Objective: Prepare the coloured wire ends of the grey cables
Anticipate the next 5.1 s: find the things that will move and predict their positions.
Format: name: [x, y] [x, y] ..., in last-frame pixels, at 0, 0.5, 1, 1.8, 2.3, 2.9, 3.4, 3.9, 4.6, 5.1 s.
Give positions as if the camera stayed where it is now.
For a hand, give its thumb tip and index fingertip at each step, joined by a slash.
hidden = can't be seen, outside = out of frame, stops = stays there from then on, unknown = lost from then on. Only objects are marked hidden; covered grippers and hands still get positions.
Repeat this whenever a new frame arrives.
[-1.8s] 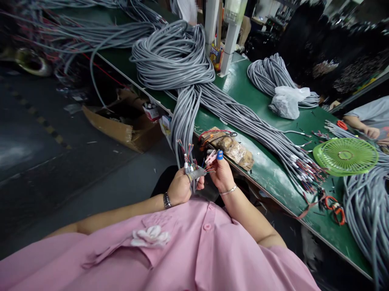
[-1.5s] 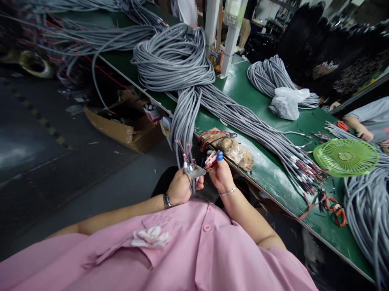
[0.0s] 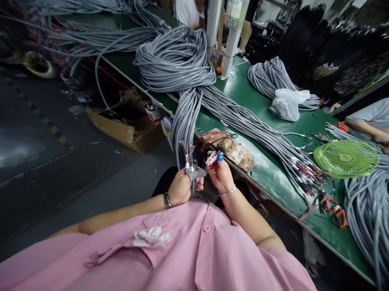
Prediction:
left hand: [203, 172]/[203, 175] [199, 177]/[197, 178] [202, 183]/[199, 189] [205, 174]/[204, 179] [206, 175]/[205, 180] [205, 177]/[203, 183] [202, 172]/[202, 179] stops
right hand: [221, 152]/[212, 158] [215, 165]/[206, 170] [200, 177]/[200, 175] [219, 155]/[211, 160] [221, 152]/[213, 159] [224, 152]/[211, 158] [221, 153]/[210, 159] [224, 151]/[211, 155] [218, 155]/[214, 162] [221, 152]/[212, 158]

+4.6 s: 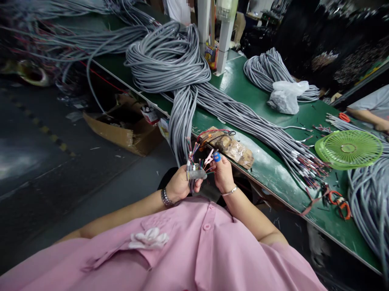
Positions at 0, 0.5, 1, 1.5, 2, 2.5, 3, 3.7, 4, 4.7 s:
left hand: [202, 170]/[204, 177] [203, 171]/[203, 179] [198, 175]/[199, 179] [200, 171]/[201, 177] [200, 172]/[201, 177] [198, 172]/[200, 175] [200, 171]/[201, 174] [202, 181]/[200, 181] [204, 188]/[202, 188] [202, 173]/[201, 175]
right hand: [217, 154]/[213, 161] [219, 150]/[210, 157] [218, 153]/[209, 156] [220, 152]/[208, 155] [220, 151]/[210, 154] [217, 153]/[210, 158] [216, 150]/[210, 153] [204, 175]/[205, 175] [200, 180]/[199, 177] [218, 152]/[209, 157]

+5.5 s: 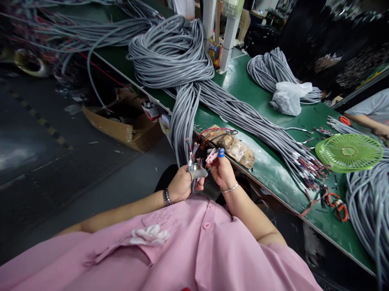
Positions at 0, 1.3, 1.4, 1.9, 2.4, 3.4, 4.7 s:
bunch of grey cables with coloured wire ends: [182, 135] [182, 134] [182, 134] [182, 136] [180, 142] [179, 145] [182, 136]
left hand: [206, 171]/[203, 175] [201, 167]/[201, 169] [201, 168]/[201, 170] [200, 174]/[202, 176] [207, 184]/[206, 184] [203, 189]/[197, 189] [197, 176]/[195, 181]
right hand: [221, 149]/[212, 154] [219, 149]/[212, 151] [220, 148]/[213, 151] [227, 156]/[215, 160] [213, 182]/[210, 178] [198, 182]/[201, 179] [200, 176]/[202, 171]

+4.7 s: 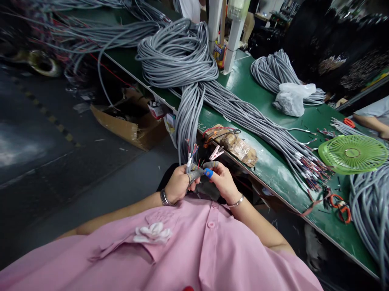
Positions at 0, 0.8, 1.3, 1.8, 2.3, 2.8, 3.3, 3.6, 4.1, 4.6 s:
left hand: [201, 172]/[199, 177] [204, 173]/[200, 179] [203, 172]/[200, 177] [205, 169]/[203, 173] [208, 168]/[207, 170] [209, 170]/[204, 175] [209, 166]/[206, 171] [210, 166]/[206, 171] [206, 169]/[202, 174] [206, 164]/[203, 170]
right hand: [204, 172]/[206, 168] [204, 168]/[205, 168] [204, 178]/[207, 179] [227, 153]/[214, 158] [225, 147]/[213, 152] [226, 149]/[215, 153] [222, 148]/[215, 153] stops

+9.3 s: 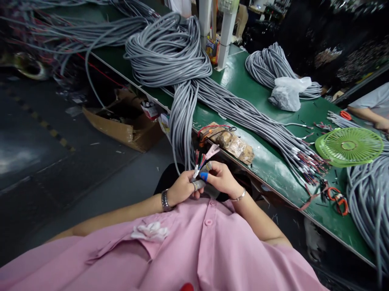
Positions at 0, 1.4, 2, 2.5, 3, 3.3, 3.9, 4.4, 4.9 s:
left hand: [206, 184]/[203, 184] [196, 171]/[196, 172] [198, 173]/[199, 175] [200, 179]/[201, 183] [197, 173]/[196, 176] [197, 176]/[195, 178] [196, 173]/[195, 176] [203, 183]/[200, 188] [198, 176]/[196, 180]
right hand: [200, 176]/[202, 176] [200, 167]/[201, 167] [200, 168]/[204, 170] [199, 171]/[203, 174] [205, 164]/[202, 169] [195, 170]/[199, 169] [200, 169]/[199, 169] [200, 168]/[203, 169] [200, 171]/[203, 172]

